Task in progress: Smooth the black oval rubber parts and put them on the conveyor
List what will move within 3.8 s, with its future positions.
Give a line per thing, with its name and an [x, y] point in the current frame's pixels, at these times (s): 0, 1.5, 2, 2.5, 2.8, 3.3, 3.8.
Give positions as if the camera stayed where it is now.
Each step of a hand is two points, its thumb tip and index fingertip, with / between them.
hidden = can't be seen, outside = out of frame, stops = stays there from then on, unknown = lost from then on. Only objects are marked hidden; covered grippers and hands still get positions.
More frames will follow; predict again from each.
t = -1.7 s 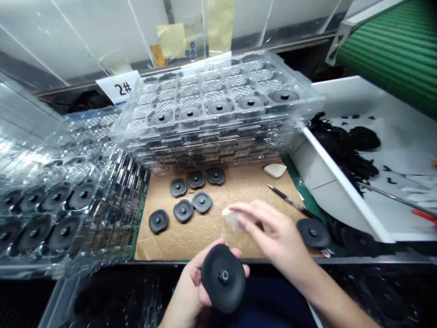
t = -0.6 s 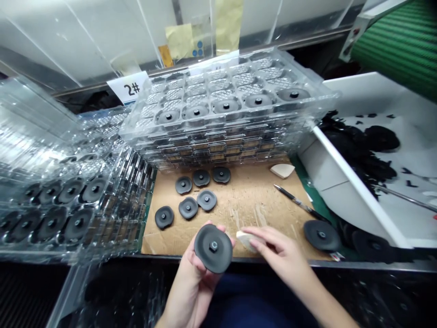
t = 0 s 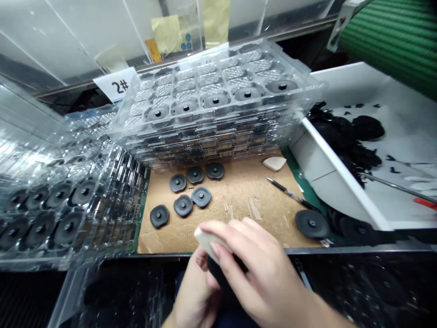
white wedge sponge: [209, 243] [204, 289] [234, 232] [199, 262] [195, 261] [239, 224] [242, 222]
black oval rubber part: [217, 271] hidden [208, 258] [213, 249] [215, 244] [215, 266] [228, 263]
right hand: [222, 256]/[202, 242] [236, 288]/[210, 295] [237, 232]/[225, 225] [213, 273]/[192, 260] [214, 270]/[192, 260] [237, 220]/[227, 216] [242, 253]/[233, 242]

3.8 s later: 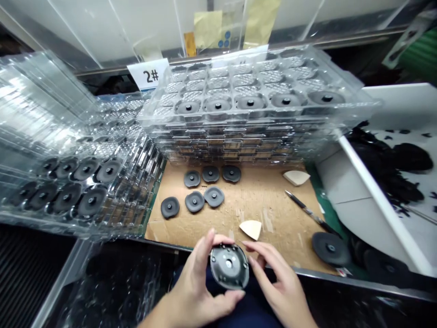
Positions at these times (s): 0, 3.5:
black oval rubber part: [229, 265] [166, 108]

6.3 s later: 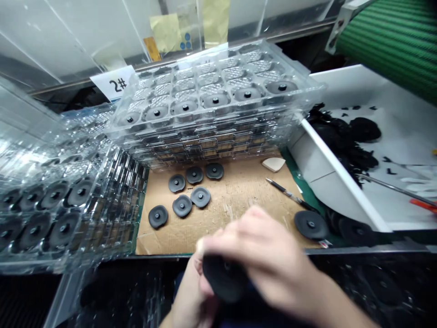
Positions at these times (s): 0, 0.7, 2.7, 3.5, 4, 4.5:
white wedge sponge: [201, 245] [210, 269] [214, 224] [208, 262] [220, 241] [227, 225]
black oval rubber part: [225, 272] [211, 243] [216, 259] [208, 249] [221, 266] [217, 270]
left hand: [207, 275]/[223, 234] [207, 253]/[208, 222] [191, 266]/[208, 227] [202, 260]/[207, 227] [213, 267]/[217, 232] [195, 269]/[220, 235]
right hand: [237, 244]/[213, 247] [225, 254]/[204, 243] [241, 236]/[218, 233] [217, 260]/[196, 251] [243, 265]/[219, 251] [236, 225]/[217, 225]

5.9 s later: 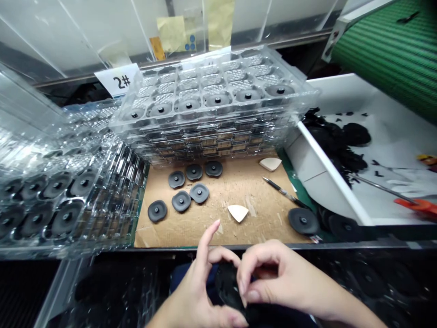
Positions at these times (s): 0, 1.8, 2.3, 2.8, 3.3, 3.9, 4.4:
black oval rubber part: [231, 287] outside hidden hidden hidden hidden hidden
black oval rubber part: hidden hidden [392, 121] [338, 126] [228, 236] [219, 237] [204, 230]
right hand: [243, 300]/[239, 297] outside [356, 147]/[348, 136] [339, 133]/[339, 128] [235, 257]/[239, 211] [217, 261]/[219, 220] [240, 212]/[236, 200]

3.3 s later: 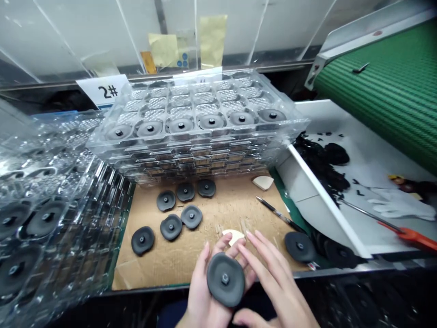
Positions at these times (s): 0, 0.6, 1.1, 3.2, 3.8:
white wedge sponge: [234, 237] [234, 237] [230, 236] [235, 262] [239, 253]
black oval rubber part: [225, 279] [215, 284] [198, 274] outside [209, 283]
left hand: [210, 243]/[226, 236] [211, 307]/[212, 253] [184, 283]/[191, 250] outside/[216, 272] [195, 295]/[199, 252]
right hand: [234, 307]/[237, 250] [214, 315]/[214, 258] [235, 239]/[231, 225] [239, 269]/[222, 256] [243, 257]/[236, 245]

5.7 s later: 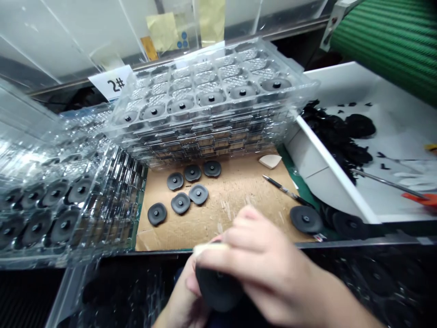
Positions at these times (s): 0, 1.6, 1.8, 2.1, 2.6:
white wedge sponge: [207, 249] [202, 233] [207, 219] [229, 216] [229, 215]
black oval rubber part: [219, 281] hidden [202, 259] [199, 256] [218, 256]
right hand: [227, 266]/[204, 266] [207, 256]/[195, 261] [227, 226]/[206, 228] [239, 214]/[229, 207] [246, 239]/[240, 230]

